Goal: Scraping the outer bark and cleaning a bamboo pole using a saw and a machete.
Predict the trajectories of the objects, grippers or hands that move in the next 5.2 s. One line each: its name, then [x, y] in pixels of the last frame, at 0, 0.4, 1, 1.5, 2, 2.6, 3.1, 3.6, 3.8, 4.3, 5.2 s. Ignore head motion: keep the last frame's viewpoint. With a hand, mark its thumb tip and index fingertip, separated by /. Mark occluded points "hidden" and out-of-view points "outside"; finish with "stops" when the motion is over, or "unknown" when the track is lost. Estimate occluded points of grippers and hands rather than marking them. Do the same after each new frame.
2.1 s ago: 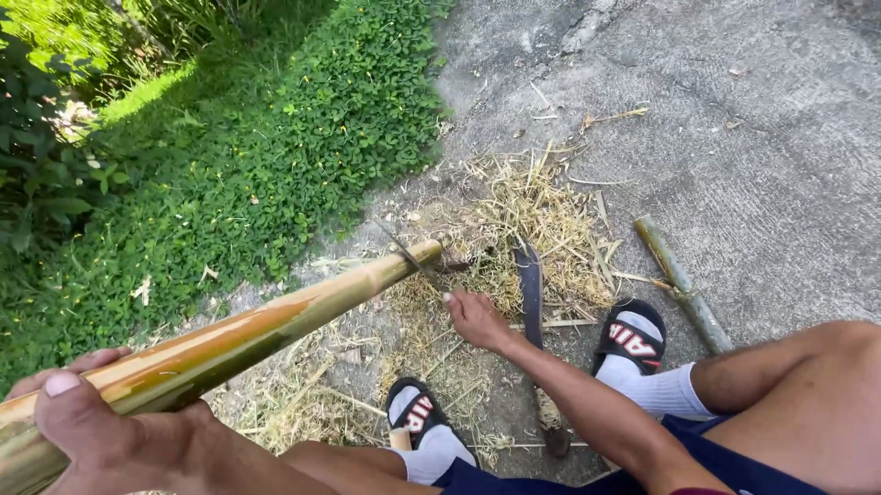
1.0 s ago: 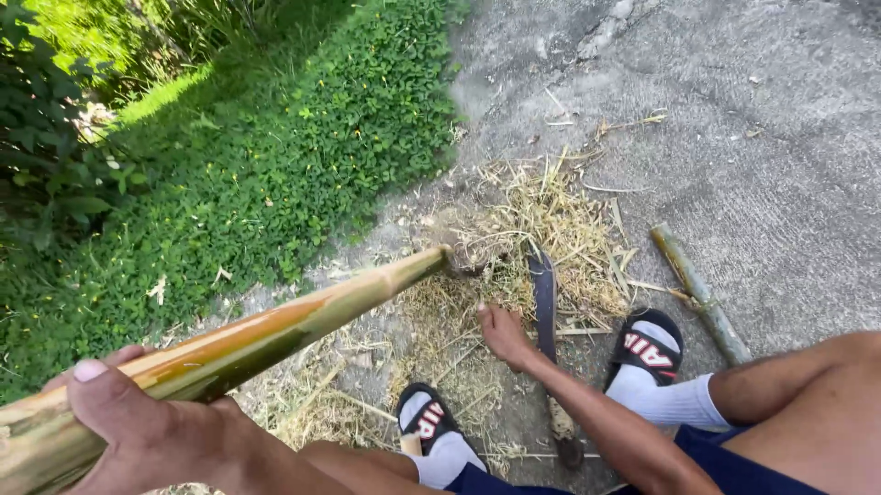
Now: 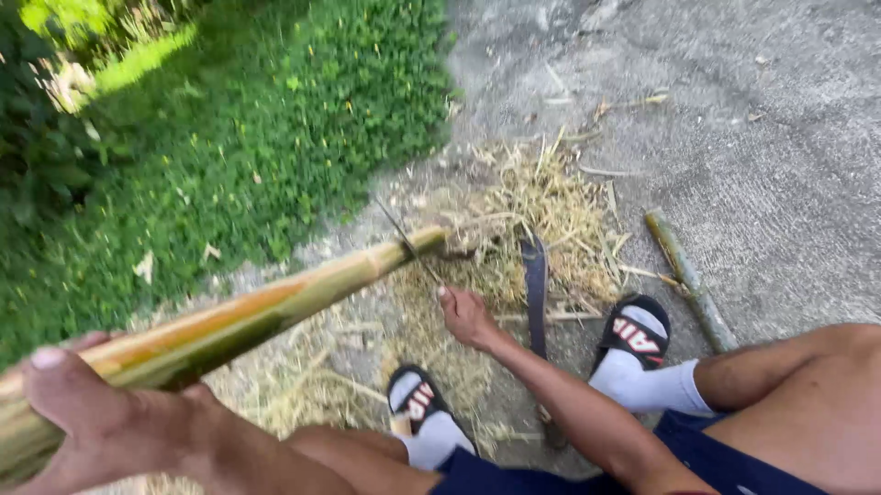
long green and yellow bamboo pole: [227, 330] [225, 348] [229, 365] [232, 355] [224, 349] [221, 336] [215, 355] [219, 373] [230, 355] [232, 356] [201, 365]
thin-bladed scraping knife: [417, 256] [447, 262] [464, 261] [463, 265] [451, 258] [416, 255] [439, 258] [444, 276] [418, 276] [413, 278] [467, 270]
left hand: [48, 406]/[74, 388] [47, 392]/[80, 388] [40, 406]/[102, 390] [58, 413]/[45, 404] [40, 426]/[52, 390] [35, 416]/[87, 403] [32, 392]/outside [35, 416]/[68, 399] [48, 416]/[51, 392] [50, 422]/[71, 392] [87, 399]/outside
right hand: [441, 290]/[450, 309] [464, 286]/[463, 307] [484, 287]/[482, 306] [479, 282]/[482, 310] [472, 285]/[478, 307] [441, 290]/[450, 304] [461, 286]/[465, 310] [471, 295]/[465, 298] [447, 304]/[457, 326] [437, 304]/[445, 324] [493, 306]/[494, 313]

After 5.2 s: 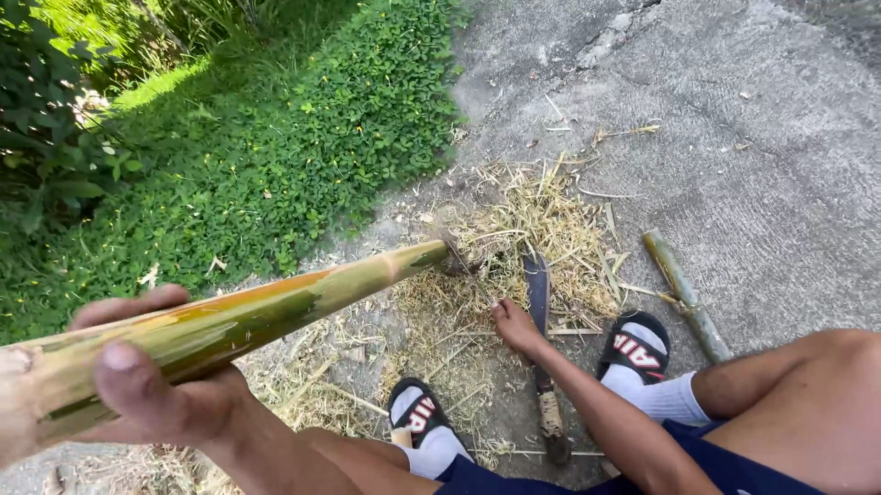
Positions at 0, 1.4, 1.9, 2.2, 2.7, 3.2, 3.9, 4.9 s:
thin-bladed scraping knife: [471, 271] [413, 276] [425, 276] [457, 263] [450, 261] [407, 285] [444, 265] [410, 278]
left hand: [123, 345]/[16, 349] [146, 346]/[67, 352] [130, 350]/[57, 354] [110, 359]/[44, 354] [110, 353]/[23, 347] [131, 343]/[58, 354] [107, 329]/[20, 357] [118, 326]/[52, 349]
right hand: [495, 308]/[494, 315] [441, 302]/[446, 325] [454, 303]/[456, 324] [477, 279]/[476, 301] [470, 290]/[469, 310] [440, 309]/[444, 329] [460, 286]/[460, 307] [443, 304]/[449, 328]

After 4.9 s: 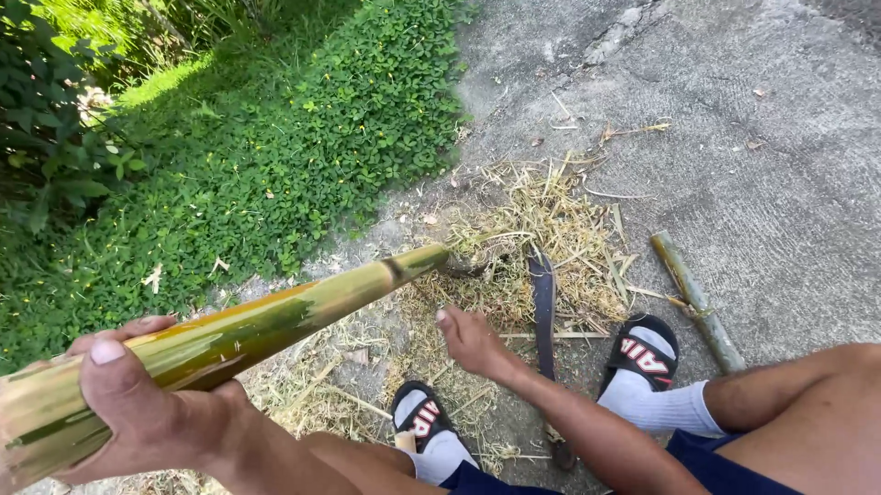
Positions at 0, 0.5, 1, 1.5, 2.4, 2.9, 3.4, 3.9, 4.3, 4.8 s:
long green and yellow bamboo pole: [227, 344] [229, 347] [221, 359] [221, 359] [221, 348] [220, 352] [208, 362] [214, 357] [220, 354] [227, 352]
thin-bladed scraping knife: [410, 285] [410, 284] [443, 281] [457, 276] [408, 281] [420, 284] [460, 271] [464, 268] [415, 283] [410, 290]
left hand: [109, 347]/[42, 370] [90, 347]/[27, 368] [98, 368]/[44, 388] [94, 363]/[31, 378] [90, 361]/[24, 378] [102, 362]/[40, 374] [90, 370]/[21, 376] [104, 369]/[31, 379] [115, 377]/[40, 377] [116, 390]/[54, 386]
right hand: [443, 311]/[449, 335] [438, 311]/[443, 330] [468, 294]/[469, 315] [476, 297]/[464, 300] [441, 304]/[455, 328] [453, 303]/[459, 325] [477, 287]/[476, 308] [484, 286]/[488, 311] [441, 303]/[456, 325] [448, 312]/[458, 322]

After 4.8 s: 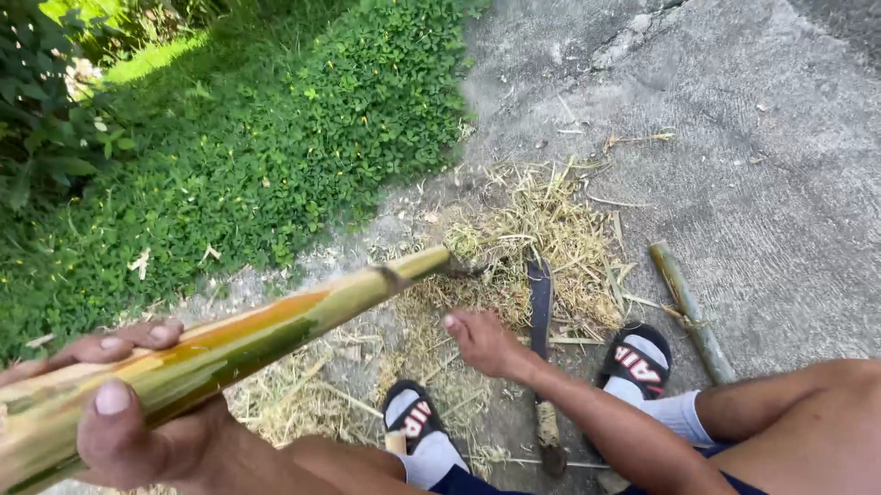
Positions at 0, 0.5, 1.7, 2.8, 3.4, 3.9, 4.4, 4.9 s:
long green and yellow bamboo pole: [229, 349] [228, 353] [224, 349] [269, 303] [283, 306] [292, 314] [302, 323] [298, 336]
thin-bladed scraping knife: [410, 292] [431, 283] [468, 274] [522, 279] [474, 275] [464, 268] [433, 281] [426, 294]
left hand: [114, 385]/[47, 378] [108, 394]/[44, 384] [88, 367]/[23, 358] [184, 308]/[44, 332] [175, 291]/[40, 319] [181, 304]/[75, 337] [191, 317]/[143, 318] [211, 320]/[129, 318]
right hand: [448, 316]/[456, 326] [464, 301]/[468, 326] [494, 309]/[492, 324] [529, 331]/[538, 310] [498, 337]/[496, 328] [491, 306]/[489, 306] [470, 327]/[470, 328] [471, 333]/[472, 343]

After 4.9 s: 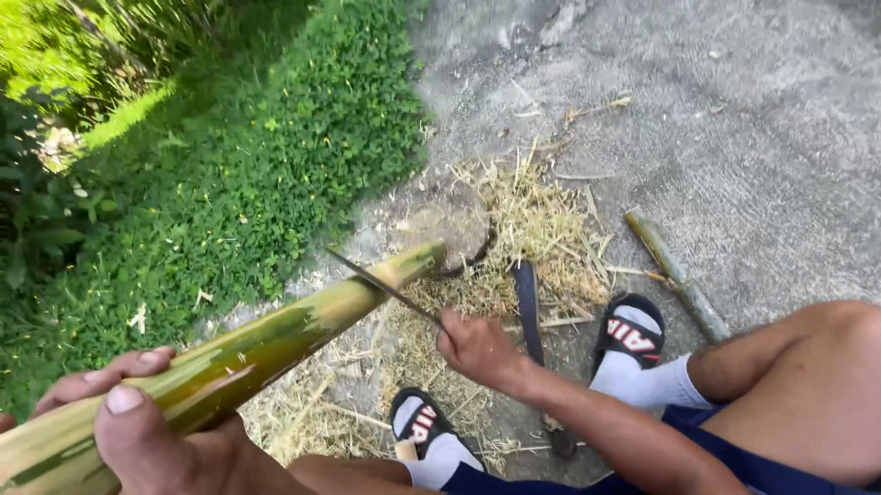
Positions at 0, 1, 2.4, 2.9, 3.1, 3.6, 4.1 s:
long green and yellow bamboo pole: [227, 367] [223, 340] [221, 346] [217, 326] [214, 337] [216, 355] [207, 353]
thin-bladed scraping knife: [398, 296] [461, 261] [456, 268] [437, 257] [413, 276] [431, 280] [459, 263]
left hand: [118, 369]/[47, 377] [114, 357]/[24, 372] [119, 363]/[3, 369] [98, 345]/outside [104, 346]/[9, 354] [122, 374]/[20, 387] [123, 364]/[20, 373]
right hand: [447, 328]/[451, 337] [483, 286]/[487, 294] [477, 296]/[472, 297] [460, 285]/[469, 296] [444, 306]/[448, 317] [461, 300]/[465, 307] [480, 289]/[478, 300]

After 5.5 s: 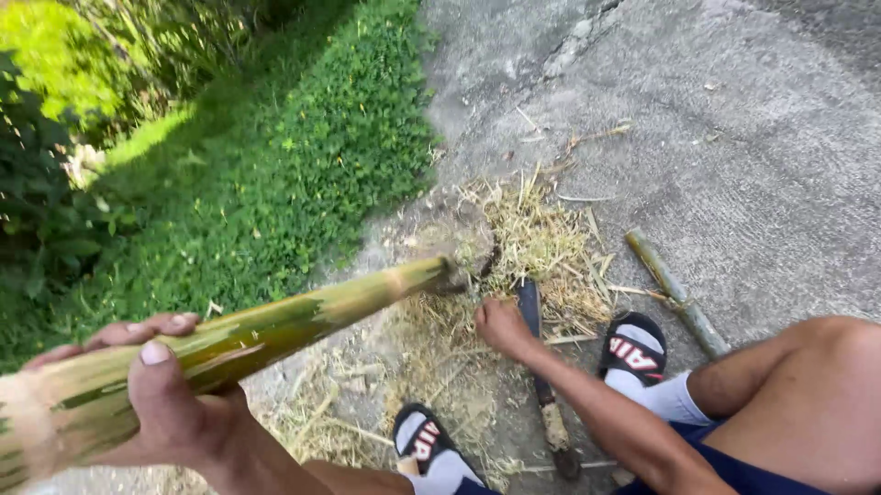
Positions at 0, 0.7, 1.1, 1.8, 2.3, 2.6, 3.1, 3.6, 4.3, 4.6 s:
long green and yellow bamboo pole: [230, 349] [234, 350] [234, 354] [238, 356] [241, 357] [250, 345] [229, 353] [223, 359] [229, 350] [233, 348]
thin-bladed scraping knife: [460, 282] [434, 291] [461, 287] [466, 287] [466, 286] [414, 293] [448, 289] [461, 287] [442, 294] [440, 287]
left hand: [147, 342]/[49, 354] [148, 341]/[64, 366] [143, 340]/[67, 364] [145, 350]/[73, 371] [148, 368]/[65, 389] [155, 366]/[69, 378] [141, 351]/[55, 374] [126, 347]/[46, 377] [137, 343]/[31, 408] [123, 342]/[21, 393]
right hand: [478, 312]/[480, 324] [467, 317]/[465, 325] [487, 320]/[484, 321] [489, 317]/[490, 331] [491, 318]/[489, 325] [448, 329]/[449, 334] [475, 319]/[474, 328] [487, 314]/[485, 315] [463, 320]/[461, 317] [461, 317]/[459, 318]

